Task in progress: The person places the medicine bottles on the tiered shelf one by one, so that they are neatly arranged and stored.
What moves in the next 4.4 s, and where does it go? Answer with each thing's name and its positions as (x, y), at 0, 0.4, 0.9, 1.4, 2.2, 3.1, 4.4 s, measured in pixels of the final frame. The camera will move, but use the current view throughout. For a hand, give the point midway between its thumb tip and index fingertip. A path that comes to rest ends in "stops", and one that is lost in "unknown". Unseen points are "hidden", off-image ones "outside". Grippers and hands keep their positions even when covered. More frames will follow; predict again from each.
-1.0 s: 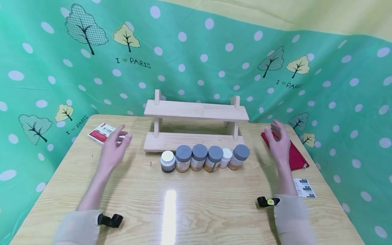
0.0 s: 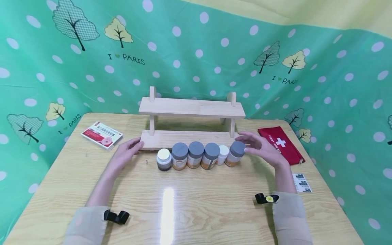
gray-capped medicine bottle: (235, 154) (235, 154) (235, 153) (237, 153) (243, 134) (212, 88) (166, 89)
right hand: (240, 142) (238, 148) (234, 152) (236, 150) (244, 130) (210, 76) (160, 77)

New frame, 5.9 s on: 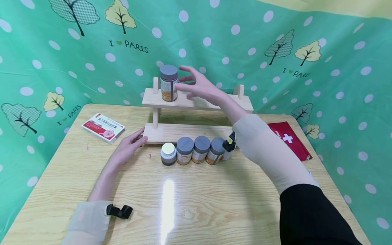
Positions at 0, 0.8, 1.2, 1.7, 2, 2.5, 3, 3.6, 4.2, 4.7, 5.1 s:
small white medicine bottle: (227, 155) (227, 155) (227, 155) (227, 155) (231, 150) (230, 151) (235, 146) (245, 133) (237, 95) (209, 80) (202, 87)
right hand: (174, 74) (224, 106) (230, 128) (227, 145) (225, 149) (225, 150) (231, 143) (243, 128) (234, 89) (205, 73) (198, 79)

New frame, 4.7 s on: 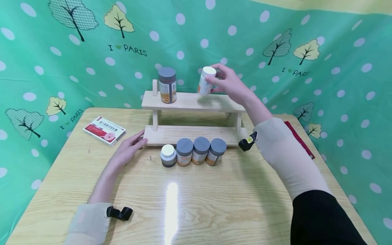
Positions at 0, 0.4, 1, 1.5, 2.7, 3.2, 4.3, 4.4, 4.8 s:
small white medicine bottle: (206, 81) (200, 88) stops
right hand: (203, 74) (196, 80) (195, 84) (195, 85) (222, 114) (218, 140) (213, 151) stops

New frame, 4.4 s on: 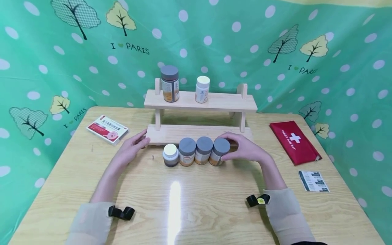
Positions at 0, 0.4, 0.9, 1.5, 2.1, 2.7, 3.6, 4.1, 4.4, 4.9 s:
gray-capped medicine bottle: (219, 152) (219, 152) (220, 152) (225, 149) (231, 141) (240, 114) (236, 85) (235, 88) stops
right hand: (216, 151) (216, 151) (217, 151) (222, 146) (229, 137) (240, 108) (235, 73) (233, 77) stops

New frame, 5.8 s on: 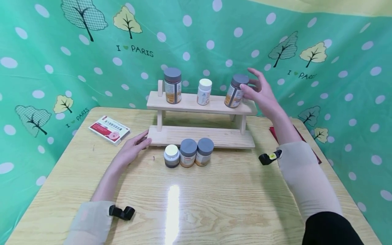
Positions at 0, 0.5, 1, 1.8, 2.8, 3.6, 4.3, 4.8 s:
gray-capped medicine bottle: (204, 152) (204, 152) (204, 152) (204, 152) (211, 147) (232, 130) stops
right hand: (244, 75) (257, 94) (222, 128) (204, 144) (209, 142) (230, 122) stops

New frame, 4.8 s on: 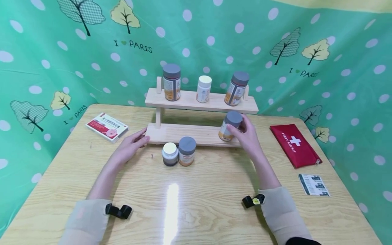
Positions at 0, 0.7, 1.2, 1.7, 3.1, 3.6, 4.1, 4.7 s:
gray-capped medicine bottle: (187, 151) (187, 151) (187, 151) (187, 151) (187, 151) (189, 148) (197, 132) (202, 127)
right hand: (228, 119) (228, 120) (246, 105) (201, 118) (181, 149) (184, 144) (193, 127) (199, 119)

